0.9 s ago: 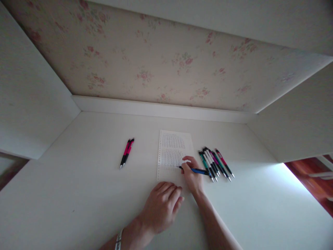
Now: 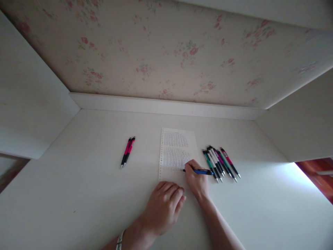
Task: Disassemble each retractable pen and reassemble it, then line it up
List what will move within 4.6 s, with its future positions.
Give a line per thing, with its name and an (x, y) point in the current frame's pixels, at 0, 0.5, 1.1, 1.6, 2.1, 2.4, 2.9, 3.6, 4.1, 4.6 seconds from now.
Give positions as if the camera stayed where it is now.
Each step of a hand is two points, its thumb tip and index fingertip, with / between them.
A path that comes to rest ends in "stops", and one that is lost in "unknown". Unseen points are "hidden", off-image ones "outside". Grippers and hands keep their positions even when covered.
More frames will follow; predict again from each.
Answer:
blue retractable pen: (199, 172) (195, 186) (193, 187) (220, 166) (212, 167) (215, 169) stops
pink retractable pen: (129, 151) (129, 151) (129, 151) (129, 151) (130, 149) (128, 149) (129, 148) (166, 163) (162, 182) (164, 176)
pink retractable pen: (126, 152) (126, 152) (126, 152) (126, 152) (127, 149) (124, 146) (123, 146) (130, 156) stops
black rubber pen grip: hidden hidden hidden hidden hidden hidden hidden (176, 169) (174, 180) hidden
right hand: (187, 165)/(186, 171) (184, 167)/(182, 162) (186, 174)/(182, 166) (208, 171)/(215, 160) (208, 171)/(210, 167) (200, 176)/(198, 174) (187, 171)/(183, 171) (187, 177)/(181, 175) (186, 179)/(183, 182) (185, 185)/(181, 187)

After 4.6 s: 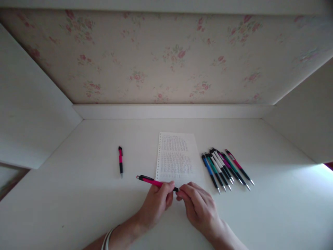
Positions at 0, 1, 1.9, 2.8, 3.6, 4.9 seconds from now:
pink retractable pen: (159, 184) (159, 182) (156, 181) (154, 183) (168, 178) (181, 188)
black rubber pen grip: hidden hidden (171, 180) (169, 178) (181, 173) (196, 166)
left hand: (174, 182)/(164, 202) (171, 175)/(164, 205) (170, 175)/(169, 193) (168, 174)/(171, 192) (167, 177)/(165, 179) (179, 189)/(183, 201)
right hand: (182, 193)/(177, 195) (174, 186)/(179, 200) (177, 178)/(176, 189) (187, 172)/(183, 167) (190, 170)/(186, 174) (200, 164)/(198, 157)

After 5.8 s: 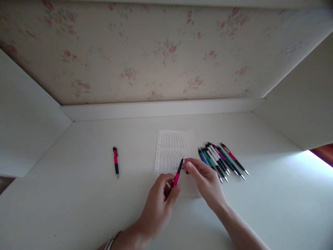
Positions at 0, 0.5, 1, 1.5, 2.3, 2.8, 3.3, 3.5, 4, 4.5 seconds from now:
pink retractable pen: (176, 178) (182, 183) (179, 182) stops
black pen front barrel section: (180, 166) (186, 176) (184, 170) stops
left hand: (179, 184)/(177, 181) (183, 189)/(183, 193) (175, 180)/(178, 196) (176, 182)/(179, 195) stops
right hand: (186, 164)/(183, 162) (187, 167)/(182, 166) (191, 167)/(183, 155) (186, 172)/(185, 158) (187, 170)/(188, 156) (185, 172)/(187, 158) (184, 173)/(186, 159) (186, 170)/(185, 156) (186, 171)/(186, 157) (185, 173)/(187, 158)

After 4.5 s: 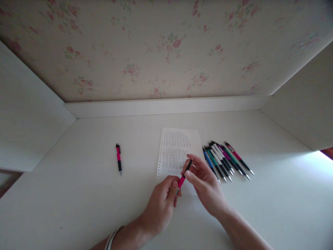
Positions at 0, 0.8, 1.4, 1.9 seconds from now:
black pen front barrel section: (188, 167) (199, 160) (196, 160) (196, 168)
left hand: (179, 180)/(183, 192) (179, 188)/(189, 176) (178, 187)/(186, 175) (181, 185)/(187, 177)
right hand: (188, 172)/(190, 156) (200, 161)/(204, 153) (196, 162)/(193, 157) (197, 161)/(193, 160)

